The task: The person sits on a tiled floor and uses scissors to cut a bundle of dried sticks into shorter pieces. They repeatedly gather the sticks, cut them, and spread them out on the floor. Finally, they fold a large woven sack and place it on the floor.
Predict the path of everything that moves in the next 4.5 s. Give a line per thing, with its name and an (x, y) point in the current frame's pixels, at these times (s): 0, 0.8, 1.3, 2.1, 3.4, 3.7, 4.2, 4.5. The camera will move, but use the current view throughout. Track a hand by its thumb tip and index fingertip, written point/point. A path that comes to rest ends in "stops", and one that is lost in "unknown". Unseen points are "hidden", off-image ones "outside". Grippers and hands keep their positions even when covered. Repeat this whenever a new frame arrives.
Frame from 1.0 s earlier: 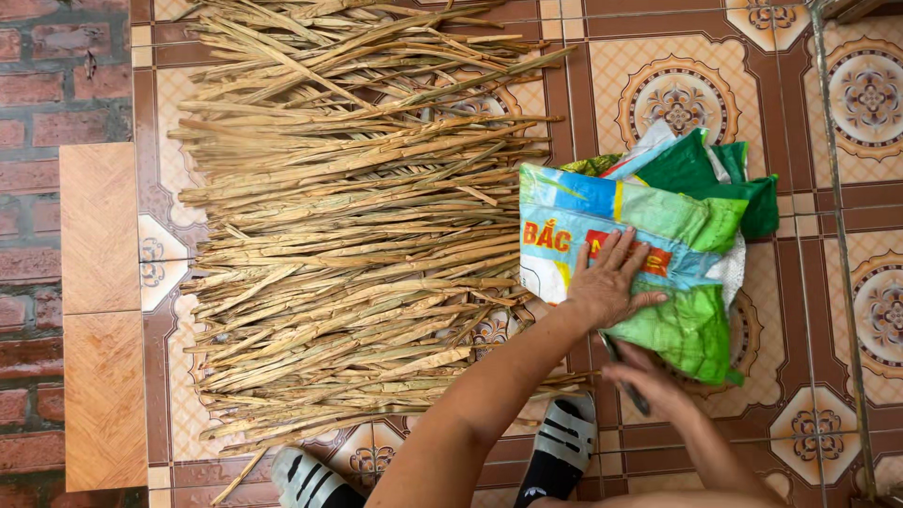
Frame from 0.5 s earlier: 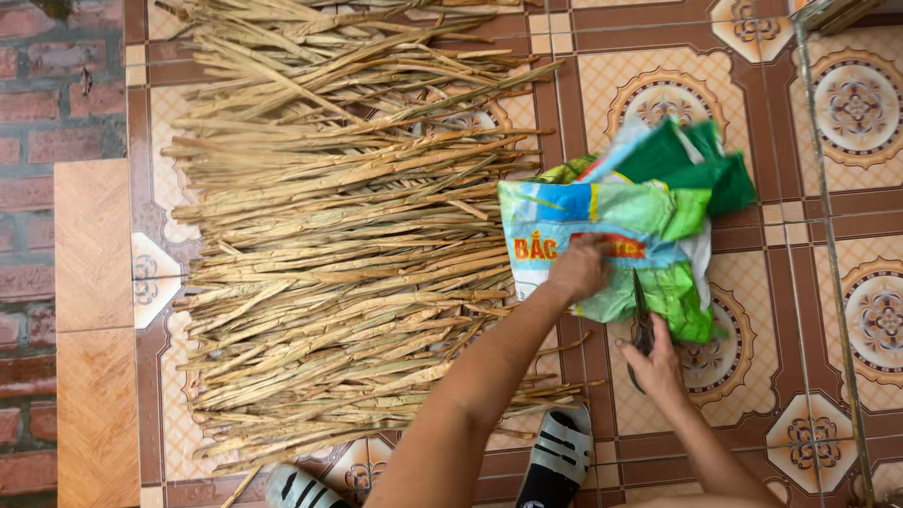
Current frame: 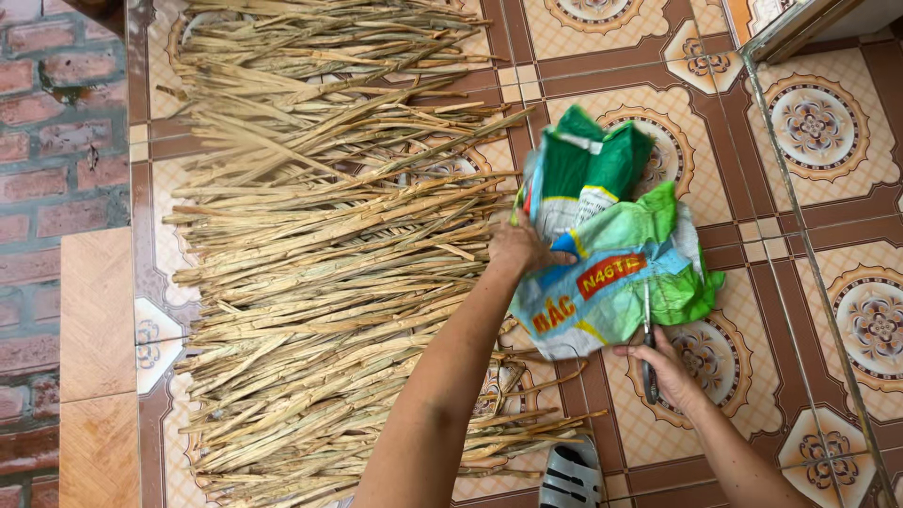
folded green and blue woven sack: (610, 247) (483, 227) (286, 305) (389, 363) (265, 368) (325, 284) (442, 78) outside
black-handled scissors: (649, 346) (623, 324) (461, 374) (492, 413) hidden hidden hidden hidden
left hand: (573, 262)/(515, 210) (410, 320)/(407, 291) (210, 426)/(198, 406) (280, 434)/(259, 399) unknown
right hand: (635, 347)/(635, 328) (610, 364)/(601, 275) (473, 436)/(459, 370) (462, 455)/(472, 390) unknown

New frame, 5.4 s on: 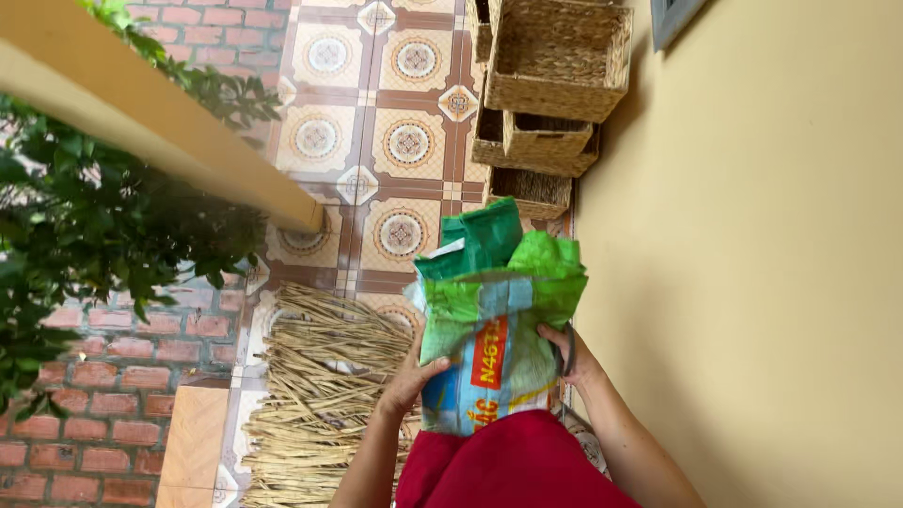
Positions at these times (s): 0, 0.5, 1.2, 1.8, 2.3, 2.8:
folded green and blue woven sack: (494, 322) (515, 330) (531, 306) (520, 299) (522, 290) (522, 290)
black-handled scissors: (569, 349) (572, 303) (564, 277) (525, 261) (531, 260) (512, 262)
left hand: (449, 358)/(433, 319) (479, 291)/(473, 283) (494, 324)/(493, 323) (504, 309)/(506, 310) (491, 304)/(493, 302) (462, 316)/(459, 308)
right hand: (538, 327)/(530, 305) (548, 293)/(543, 288) (551, 267)/(554, 267) (517, 266)/(519, 267) (520, 263)/(528, 265) (514, 273)/(508, 254)

